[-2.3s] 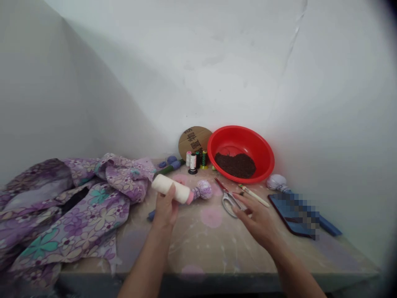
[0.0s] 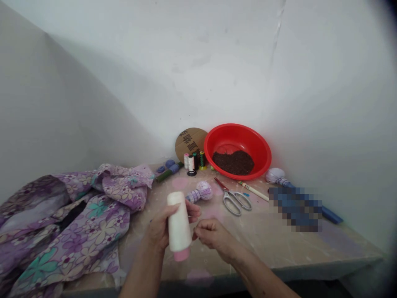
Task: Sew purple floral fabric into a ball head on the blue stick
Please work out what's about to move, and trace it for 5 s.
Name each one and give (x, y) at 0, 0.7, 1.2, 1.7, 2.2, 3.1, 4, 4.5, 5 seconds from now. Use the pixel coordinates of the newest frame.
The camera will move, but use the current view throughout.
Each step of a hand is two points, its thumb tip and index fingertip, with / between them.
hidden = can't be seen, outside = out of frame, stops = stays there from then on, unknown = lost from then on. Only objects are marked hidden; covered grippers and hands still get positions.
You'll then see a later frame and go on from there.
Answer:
large white thread cone with pink core: (179, 225) (156, 190) (165, 182) (168, 182) (172, 182) stops
left hand: (181, 207)/(189, 204) (148, 181)/(146, 181) (168, 175)/(161, 173) unknown
right hand: (195, 231)/(195, 240) (216, 228)/(216, 238) (207, 233)/(208, 244) (199, 226)/(201, 236) (205, 220)/(205, 230) (210, 200)/(204, 199) (212, 232)/(203, 229) (206, 229)/(200, 217) (205, 228)/(193, 214)

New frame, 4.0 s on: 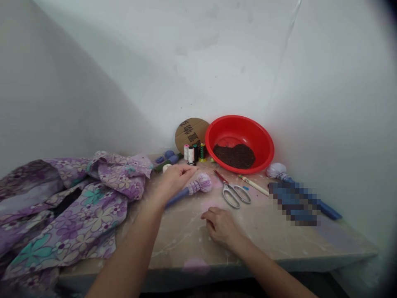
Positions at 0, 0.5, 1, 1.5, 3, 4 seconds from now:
left hand: (195, 171)/(194, 178) (200, 156)/(201, 163) (202, 143)/(203, 143) (203, 151)/(202, 158) (206, 162)/(206, 165) (201, 229)/(212, 208)
right hand: (211, 223)/(201, 220) (204, 220)/(198, 208) (203, 220)/(192, 206) (201, 223)/(198, 222) (230, 248)/(243, 256) (241, 163)/(237, 163)

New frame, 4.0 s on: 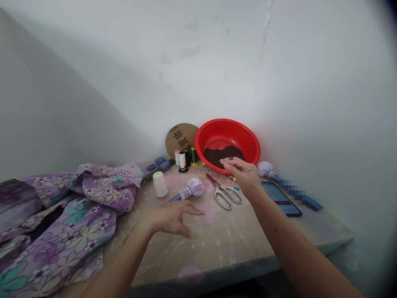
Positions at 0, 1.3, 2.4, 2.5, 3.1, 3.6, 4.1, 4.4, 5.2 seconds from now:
left hand: (192, 236)/(203, 213) (198, 184)/(194, 169) (197, 194)/(191, 178) (201, 197)/(201, 191) (200, 205)/(195, 212) (204, 206)/(205, 197) (202, 208)/(196, 216) (201, 207)/(196, 215) (181, 189)/(183, 192)
right hand: (227, 166)/(223, 166) (207, 173)/(203, 175) (208, 197)/(205, 199) (203, 201)/(202, 204) (211, 199)/(210, 200) (206, 208)/(206, 213) (205, 208)/(205, 210) (207, 206)/(206, 208) (209, 187)/(207, 185)

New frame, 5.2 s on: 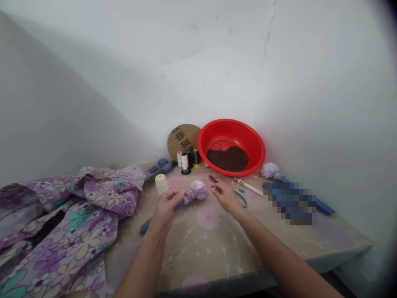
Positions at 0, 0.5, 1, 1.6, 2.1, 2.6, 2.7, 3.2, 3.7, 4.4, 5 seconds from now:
left hand: (184, 193)/(186, 195) (196, 185)/(196, 186) (197, 188)/(198, 188) (198, 189)/(199, 191) (199, 189)/(199, 191) (199, 189)/(199, 190) (199, 190)/(199, 191) (197, 191)/(197, 193) (196, 188)/(196, 191) (196, 187)/(196, 191) (195, 183)/(197, 186)
right hand: (213, 190)/(210, 187) (206, 187)/(204, 188) (205, 185)/(204, 188) (227, 178)/(223, 178) (243, 187)/(244, 189) (242, 186)/(241, 188) (243, 186)/(241, 187) (213, 184)/(212, 184) (208, 182)/(207, 181) (205, 186)/(204, 187) (209, 182)/(207, 185)

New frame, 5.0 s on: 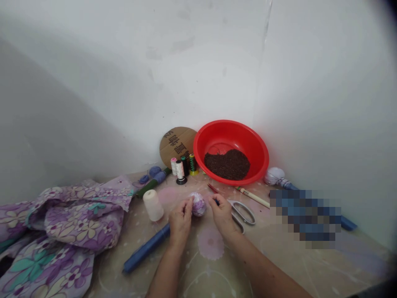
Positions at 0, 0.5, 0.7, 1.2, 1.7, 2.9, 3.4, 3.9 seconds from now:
left hand: (192, 201)/(195, 204) (195, 205)/(195, 199) (199, 212)/(201, 213) (203, 223)/(200, 228) (202, 219)/(199, 225) stops
right hand: (209, 198)/(207, 202) (204, 211)/(204, 214) (203, 213)/(203, 218) (205, 214)/(202, 218) (205, 212)/(205, 221) (204, 212)/(201, 217) stops

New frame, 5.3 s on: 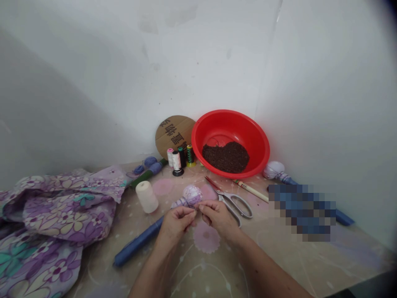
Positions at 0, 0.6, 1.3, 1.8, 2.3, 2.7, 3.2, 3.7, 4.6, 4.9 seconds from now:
left hand: (199, 212)/(196, 217) (198, 213)/(196, 216) (198, 213)/(195, 217) (197, 212)/(195, 216) (197, 213)/(195, 217) (197, 212)/(195, 218) (197, 213)/(196, 219) (197, 212)/(198, 212) (193, 210)/(187, 190) (194, 210)/(189, 191)

